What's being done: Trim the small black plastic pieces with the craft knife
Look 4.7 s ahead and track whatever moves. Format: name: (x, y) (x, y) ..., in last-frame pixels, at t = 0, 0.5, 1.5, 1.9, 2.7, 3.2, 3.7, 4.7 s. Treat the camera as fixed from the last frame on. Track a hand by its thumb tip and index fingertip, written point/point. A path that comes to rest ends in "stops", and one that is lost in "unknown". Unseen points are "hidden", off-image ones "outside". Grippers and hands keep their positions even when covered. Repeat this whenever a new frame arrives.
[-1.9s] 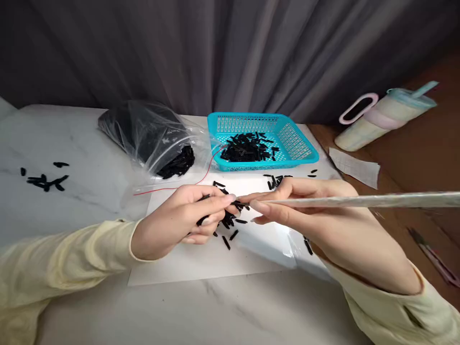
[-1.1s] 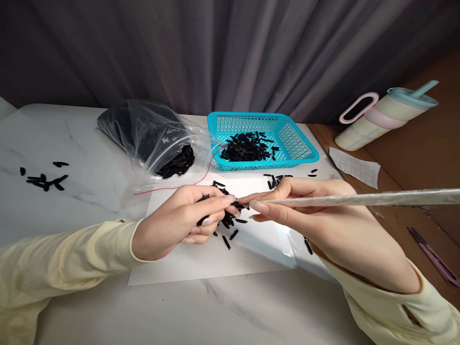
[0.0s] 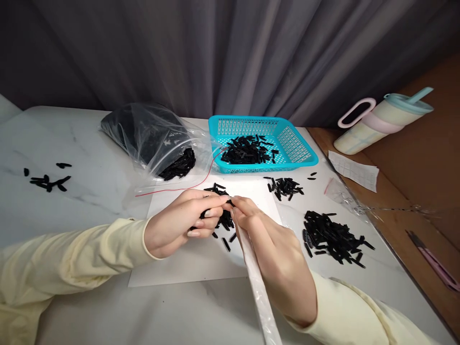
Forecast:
small black plastic piece: (229, 202) (234, 199) (250, 222) (250, 219) (248, 216) stops
left hand: (230, 196)/(218, 208) (230, 189)/(231, 207) (243, 217)/(239, 238) (241, 215)/(242, 236) (241, 213)/(237, 232) stops
right hand: (244, 222)/(230, 224) (250, 205)/(255, 222) (293, 253)/(283, 245) (272, 265)/(262, 257) (265, 256)/(264, 262) (266, 255)/(264, 260) (262, 257)/(258, 262) (264, 258)/(257, 260)

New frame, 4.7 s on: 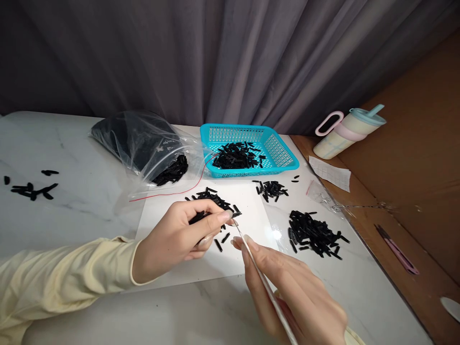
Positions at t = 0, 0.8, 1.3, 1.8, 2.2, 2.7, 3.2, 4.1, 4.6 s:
pink thread snips: (397, 249) (397, 249) (397, 249) (395, 247) (394, 246) (398, 201) hidden (284, 229) hidden
handful of black plastic pieces: (201, 220) (199, 220) (199, 234) (196, 238) (192, 237) (187, 234) (187, 229) stops
small black plastic piece: (236, 215) (236, 215) (238, 220) (242, 228) (241, 228) (241, 224) (237, 219) (233, 218) (231, 219)
left hand: (229, 212)/(229, 229) (232, 211)/(230, 229) (234, 211)/(232, 234) (239, 219)/(237, 240) (237, 220)/(238, 245) (237, 216)/(237, 239) (235, 210)/(235, 233) (234, 209)/(235, 233) (229, 210)/(232, 233)
right hand: (251, 250)/(245, 250) (264, 249)/(261, 245) (281, 257)/(263, 243) unknown

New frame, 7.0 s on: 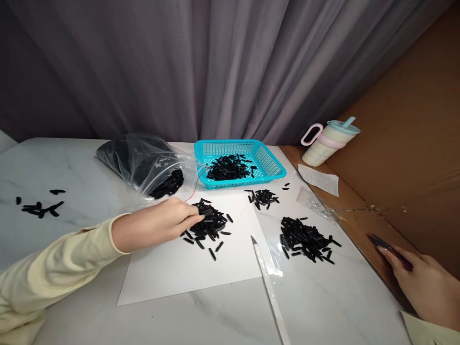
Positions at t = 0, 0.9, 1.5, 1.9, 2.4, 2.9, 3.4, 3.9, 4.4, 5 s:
pink thread snips: (394, 252) (377, 250) stops
handful of black plastic pieces: hidden (206, 228) (200, 226) (200, 226) (200, 229) (200, 233) (200, 237) stops
small black plastic piece: hidden hidden (211, 228) (218, 228) (224, 231) (226, 233) (224, 228) stops
left hand: (206, 222)/(187, 230) (214, 213)/(222, 216) (212, 214)/(214, 213) (219, 209)/(211, 226) (220, 203)/(205, 219) (231, 229)/(213, 247) (226, 220)/(208, 237) (229, 223)/(211, 240) (225, 220)/(213, 241) (225, 219)/(213, 240)
right hand: (386, 251)/(381, 253) (210, 242)/(203, 236) (220, 234)/(219, 235) (219, 233)/(217, 229) (217, 236)/(221, 227) (216, 237)/(230, 235) (229, 233)/(222, 231) (233, 230)/(225, 235) stops

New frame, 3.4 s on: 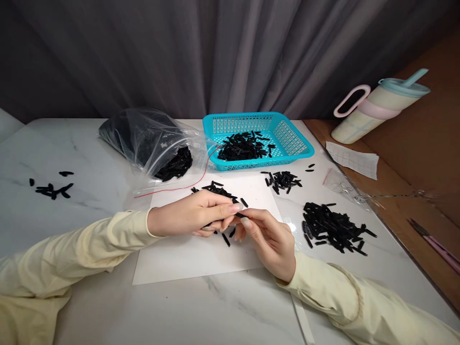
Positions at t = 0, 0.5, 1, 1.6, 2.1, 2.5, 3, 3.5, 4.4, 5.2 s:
small black plastic piece: (241, 216) (242, 217) (242, 217) (242, 217) (242, 218) (241, 220) (250, 229) (343, 240) hidden hidden
left hand: (243, 206)/(222, 226) (248, 211)/(226, 229) (243, 208)/(228, 231) (243, 206)/(228, 229) (245, 209)/(227, 231) (243, 213)/(229, 234) (251, 224)/(236, 244) (230, 210)/(229, 216) (227, 207)/(236, 214) (222, 227)/(233, 217)
right hand: (246, 221)/(238, 219) (251, 218)/(242, 224) (251, 217)/(243, 224) (252, 219)/(242, 221) (251, 217)/(241, 224) (247, 217)/(240, 228) (256, 227)/(252, 229) (357, 246)/(348, 240) (231, 233)/(231, 228) (232, 233)/(223, 228)

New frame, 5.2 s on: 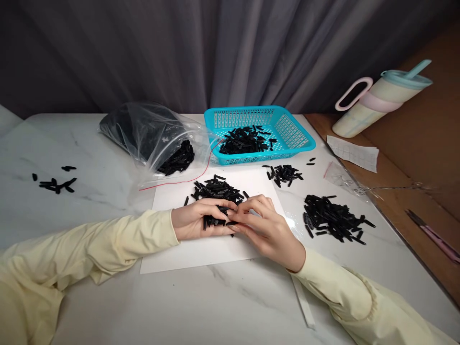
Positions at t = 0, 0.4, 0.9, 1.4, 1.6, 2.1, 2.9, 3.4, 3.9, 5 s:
handful of black plastic pieces: (215, 219) (216, 223) (212, 228) (210, 231) (210, 230) (212, 230) (213, 239) (212, 237) (213, 236) (214, 222)
small black plastic piece: hidden (240, 208) (242, 211) (243, 224) (241, 226) (240, 226) (242, 230) (241, 226) stops
left hand: (226, 219)/(237, 209) (227, 228)/(238, 219) (237, 229)/(239, 229) (241, 218)/(236, 234) (240, 220)/(240, 237) (241, 222)/(245, 228) (238, 222)/(233, 243) (235, 220)/(232, 241) (233, 218)/(231, 239) (241, 228)/(230, 236)
right hand: (236, 224)/(228, 219) (244, 210)/(237, 206) (244, 216)/(251, 214) (244, 217)/(237, 215) (241, 220)/(229, 216) (240, 233)/(223, 218) (246, 233)/(246, 235) (248, 227)/(243, 233) (247, 224)/(243, 230) (247, 224)/(244, 237)

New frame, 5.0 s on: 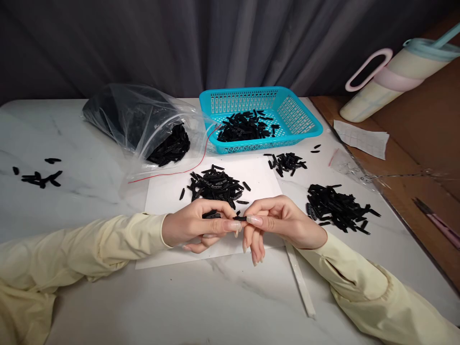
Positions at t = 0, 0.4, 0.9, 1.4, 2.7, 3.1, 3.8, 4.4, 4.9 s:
handful of black plastic pieces: (211, 217) (212, 218) (212, 218) (211, 219) (207, 213) (206, 219) (210, 235) (210, 235) (207, 231)
left hand: (241, 223)/(230, 230) (240, 224)/(233, 235) (240, 225)/(232, 238) (240, 228)/(232, 239) (229, 184)/(222, 217) (230, 185)/(222, 225) (243, 222)/(238, 229) (240, 214)/(235, 232) (239, 216)/(233, 227)
right hand: (248, 218)/(245, 232) (249, 218)/(244, 234) (249, 223)/(245, 231) (249, 227)/(245, 231) (230, 201)/(223, 207) (227, 213)/(218, 219) (243, 223)/(263, 229) (239, 230)/(265, 240) (250, 216)/(249, 216)

